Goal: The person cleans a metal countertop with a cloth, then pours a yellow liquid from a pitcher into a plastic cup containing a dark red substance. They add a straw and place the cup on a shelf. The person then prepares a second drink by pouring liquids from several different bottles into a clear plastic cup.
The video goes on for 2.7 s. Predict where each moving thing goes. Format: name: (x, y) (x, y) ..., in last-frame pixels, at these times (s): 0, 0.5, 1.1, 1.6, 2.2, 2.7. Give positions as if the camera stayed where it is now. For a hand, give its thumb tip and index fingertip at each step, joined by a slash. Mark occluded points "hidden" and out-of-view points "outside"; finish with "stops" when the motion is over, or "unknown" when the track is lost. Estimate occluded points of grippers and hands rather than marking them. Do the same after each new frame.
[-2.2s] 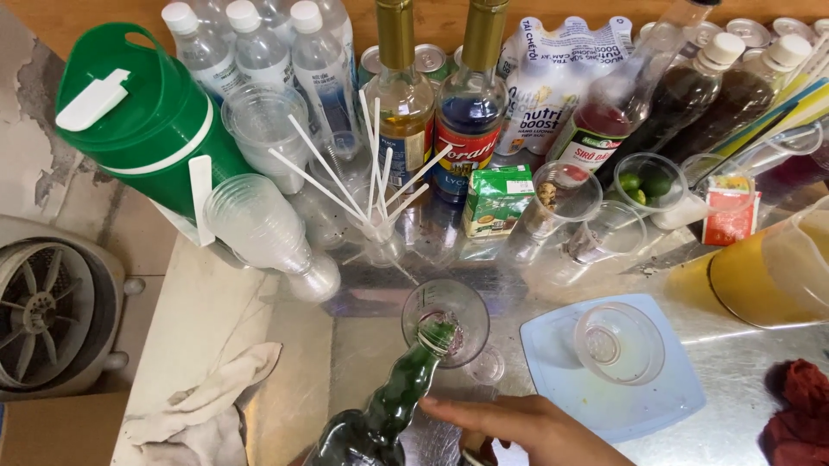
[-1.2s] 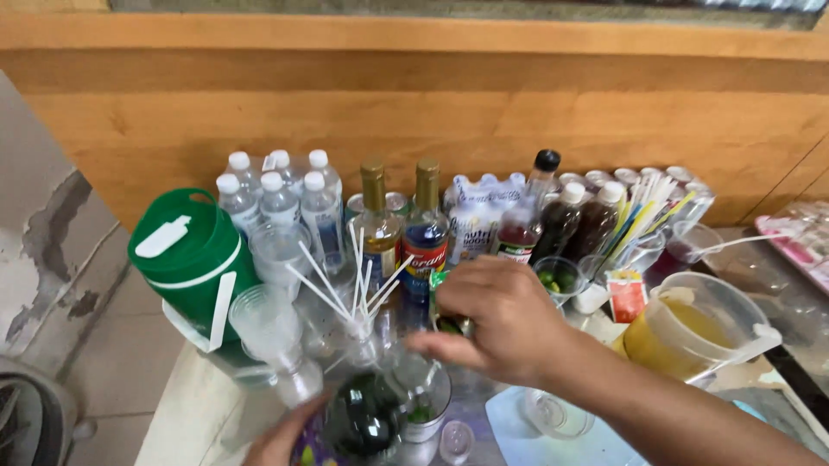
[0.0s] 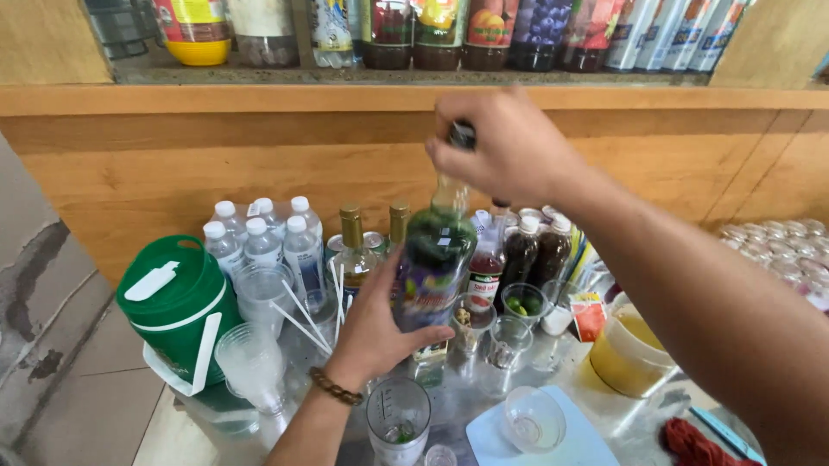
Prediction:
dark green syrup bottle: (434, 263) (455, 231) (439, 262) (443, 270) (443, 270) hidden
red syrup bottle with black cap: (484, 269) (484, 269) (484, 269) (484, 269) (509, 203) outside
small black printed bottle cap: (461, 133) (461, 123) (441, 194) (451, 208) (451, 208) hidden
left hand: (455, 335)/(412, 242) (374, 415)/(353, 323) (358, 436)/(366, 352) (400, 465)/(389, 365) (348, 411)/(340, 362) outside/(409, 415)
right hand: (434, 145)/(446, 155) (446, 135)/(463, 134) (423, 209)/(448, 204) (474, 203)/(496, 193) (509, 98)/(549, 99) (373, 291)/(436, 303)

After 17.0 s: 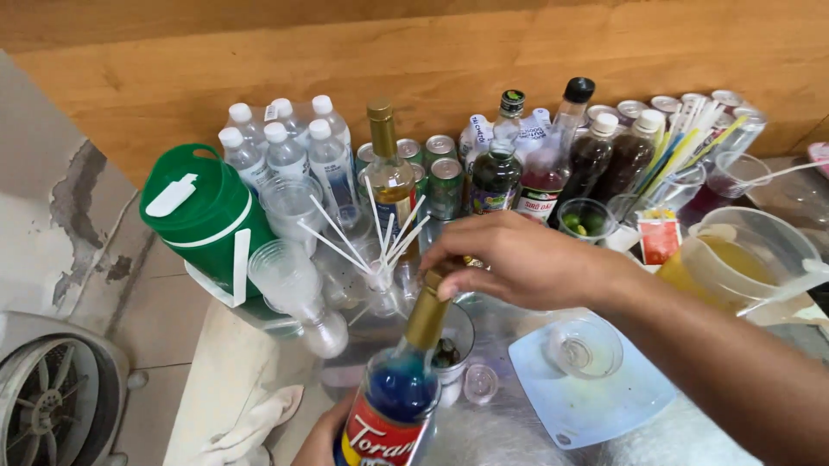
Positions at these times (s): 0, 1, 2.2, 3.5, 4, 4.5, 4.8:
blue Torani syrup bottle: (395, 401) (472, 126) (453, 195) stops
yellow Torani peach syrup bottle: (389, 188) (389, 188) (389, 188) (326, 255) (337, 414) outside outside
gold bottle cap: (380, 111) (380, 111) (380, 111) hidden (377, 307) (456, 321) hidden
left hand: (389, 405)/(373, 387) (476, 204)/(371, 114) (446, 390)/(408, 351) (409, 334)/(295, 238) unknown
right hand: (437, 293)/(425, 273) outside (410, 114)/(402, 81) outside (399, 308)/(335, 285) (459, 342)/(424, 317) (456, 367)/(426, 342)

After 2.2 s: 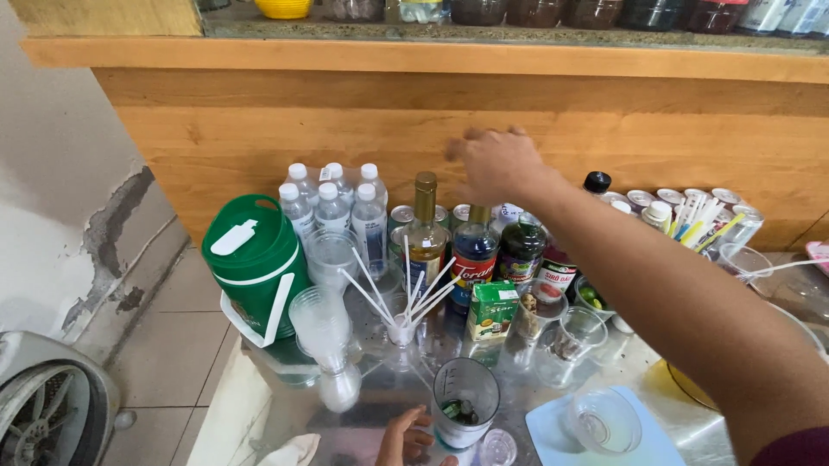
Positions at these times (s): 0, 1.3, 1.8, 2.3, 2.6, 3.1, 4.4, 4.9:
yellow Torani peach syrup bottle: (425, 252) (421, 288) (382, 443) outside outside outside outside outside
gold bottle cap: (425, 180) hidden (451, 334) (495, 362) hidden hidden hidden hidden
left hand: (456, 450)/(419, 405) (460, 367)/(371, 276) unknown
right hand: (451, 183)/(445, 156) (410, 6)/(442, 19) (459, 340)/(400, 318) (491, 386)/(462, 359) (483, 413)/(458, 385) (488, 388)/(455, 387) (494, 381)/(463, 384) (488, 392)/(462, 379)

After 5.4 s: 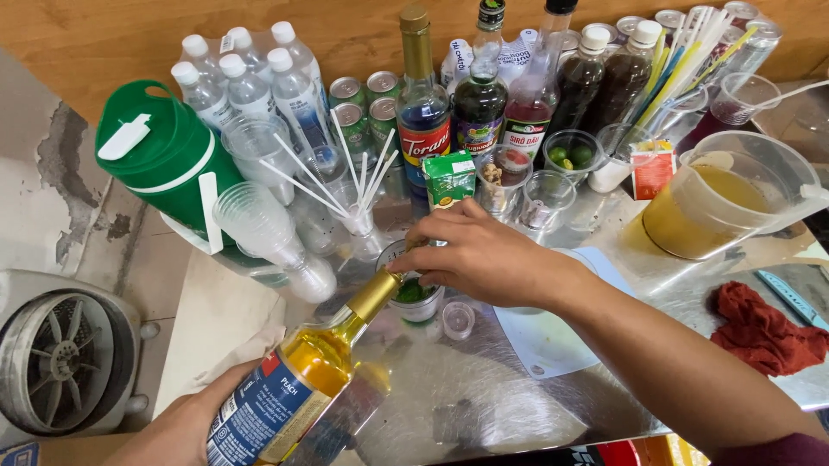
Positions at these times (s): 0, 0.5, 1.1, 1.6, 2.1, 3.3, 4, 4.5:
yellow Torani peach syrup bottle: (290, 392) (290, 390) (322, 383) (343, 360) (371, 392) outside (319, 47) (329, 77)
gold bottle cap: hidden hidden hidden (371, 272) hidden outside outside outside
bunch of white wrapped straws: (347, 177) (347, 177) (347, 177) (347, 177) (347, 177) (347, 177) (344, 192) (337, 193)
left hand: outside/(275, 357) outside/(278, 356) (328, 448)/(312, 351) (361, 421)/(331, 326) (409, 440)/(331, 363) (357, 78)/outside (357, 232)/(349, 222) (349, 230)/(341, 223)
right hand: (424, 282)/(392, 267) (422, 285)/(391, 265) (397, 283)/(374, 249) (384, 293)/(331, 269) outside/(288, 300) outside outside outside

